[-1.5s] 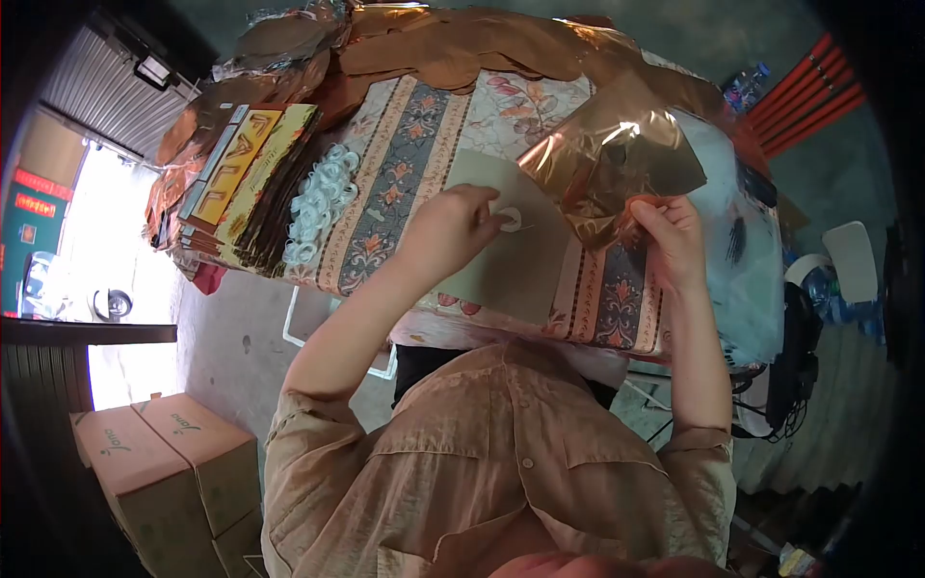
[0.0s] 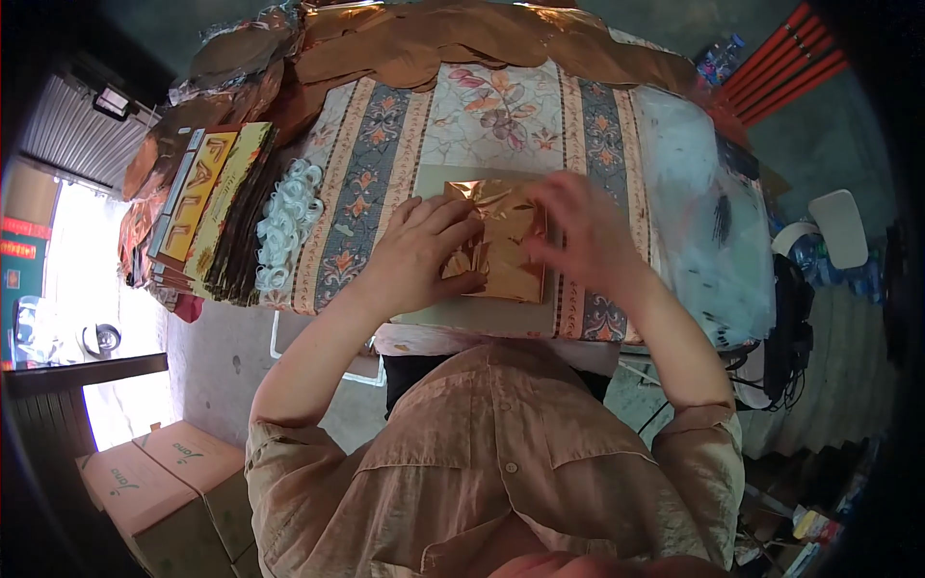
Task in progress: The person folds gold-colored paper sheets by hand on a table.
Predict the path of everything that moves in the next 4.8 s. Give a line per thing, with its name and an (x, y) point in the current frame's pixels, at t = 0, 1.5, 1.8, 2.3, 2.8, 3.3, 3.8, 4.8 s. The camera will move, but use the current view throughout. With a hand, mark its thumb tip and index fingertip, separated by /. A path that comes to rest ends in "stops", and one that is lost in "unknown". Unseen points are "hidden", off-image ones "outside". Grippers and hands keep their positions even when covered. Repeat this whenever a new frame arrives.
gold foil sheet: (494, 241) (496, 242) (499, 242) (535, 240) (534, 245) (528, 244) stops
left hand: (470, 280)/(480, 223) (458, 284)/(479, 215) (479, 303)/(497, 238) (516, 302)/(533, 237) (537, 207)/(550, 187) (554, 184)/(559, 181) (557, 188)/(563, 181) (564, 192)/(556, 186)
right hand: (532, 252)/(544, 178) (527, 306)/(534, 191) (537, 273)/(546, 185) (564, 242)/(572, 192) (533, 281)/(549, 216) unknown

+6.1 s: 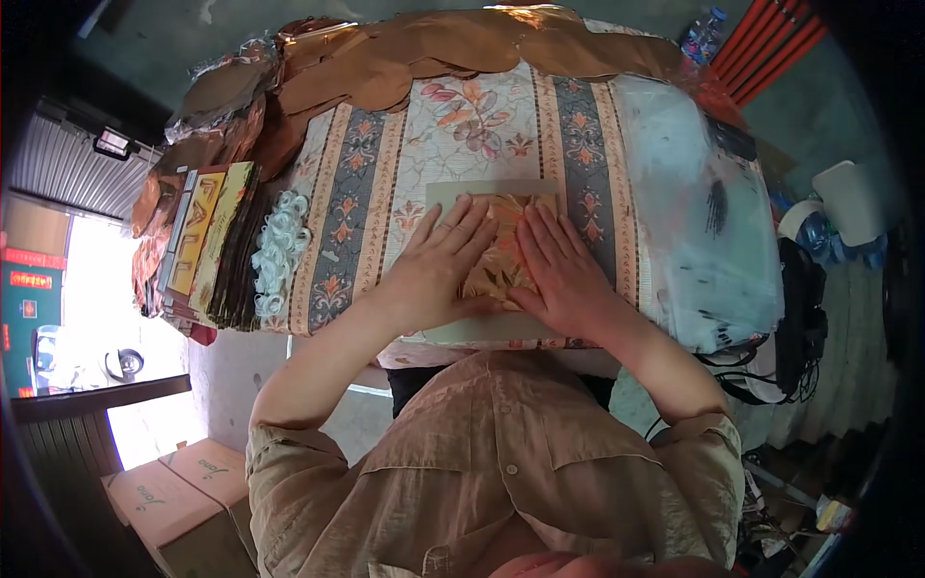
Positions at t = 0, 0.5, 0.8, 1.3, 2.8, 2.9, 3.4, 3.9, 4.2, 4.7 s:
gold foil sheet: (500, 253) (506, 255) (529, 257) (560, 250) (562, 244) (564, 244) (566, 245) (562, 245) stops
grey-brown cardboard sheet: (493, 262) (493, 262) (517, 265) (550, 256) (556, 252) (555, 252) (554, 252) stops
clear plastic bag: hidden hidden hidden hidden (555, 115) (463, 173) (408, 255) (421, 254) (415, 249) (415, 246)
left hand: (487, 302)/(492, 217) (490, 311)/(490, 221) (510, 309)/(510, 221) (551, 297)/(552, 213) (430, 109)/(436, 76) (365, 187)/(371, 156) (370, 316)/(363, 283) (481, 264)/(473, 238) (493, 234)/(490, 222) (496, 226)/(486, 197)
right hand: (514, 292)/(523, 225) (533, 268)/(533, 215) (560, 225)/(557, 187) (564, 234)/(575, 189) stops

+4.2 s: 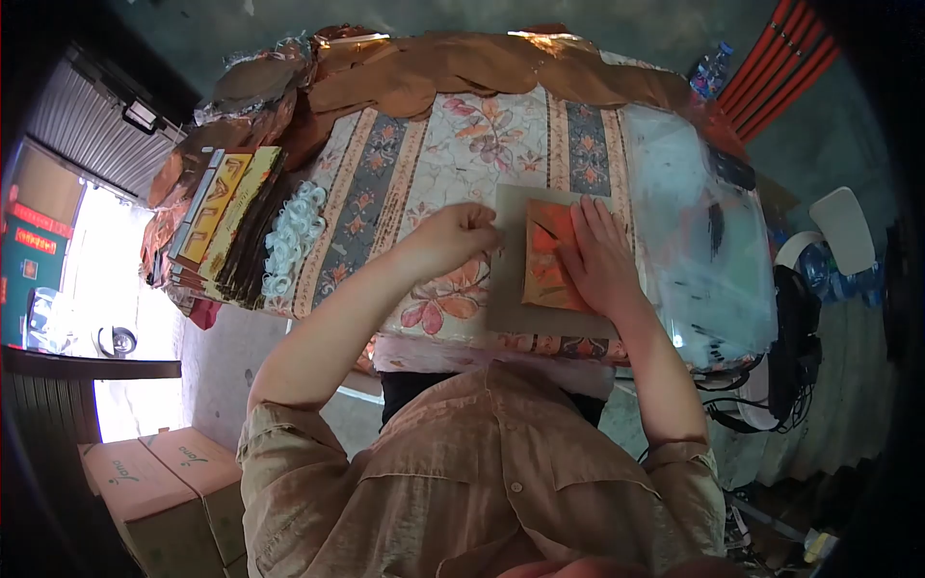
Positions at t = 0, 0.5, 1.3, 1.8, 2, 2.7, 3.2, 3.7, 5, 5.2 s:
gold foil sheet: (564, 256) (560, 254) (537, 253) stops
grey-brown cardboard sheet: (554, 262) (548, 259) (530, 258) stops
clear plastic bag: (423, 246) (424, 243) (405, 245) (405, 247) (406, 248) (409, 252) (415, 250) (425, 255) stops
left hand: (499, 237)/(497, 228) (501, 231)/(495, 204) (455, 232)/(448, 216) (456, 223)/(457, 210) (461, 230)/(463, 221) (468, 237)/(469, 226) (468, 252)/(468, 227) (487, 247)/(484, 223) stops
right hand: (564, 246)/(578, 204) (558, 245)/(574, 203) (539, 242)/(556, 200) stops

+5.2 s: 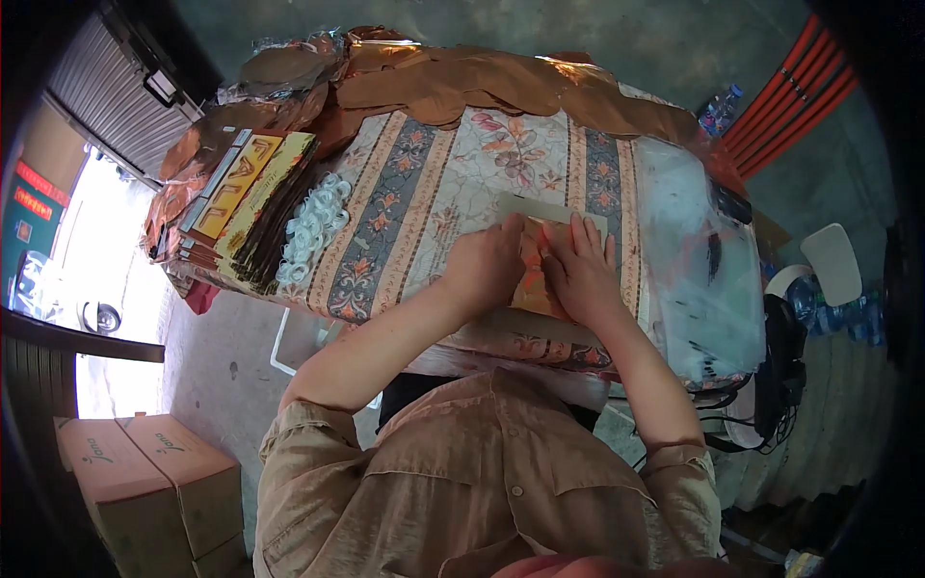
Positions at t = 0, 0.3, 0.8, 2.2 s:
clear plastic bag: (448, 257) (453, 258) (455, 257) (507, 263)
left hand: (514, 252)/(512, 229) (516, 248)/(509, 225) (517, 255)/(515, 230) (508, 296)/(515, 238)
right hand: (549, 261)/(549, 223) (547, 260)/(549, 222) (542, 261)/(542, 223) (587, 331)/(590, 239)

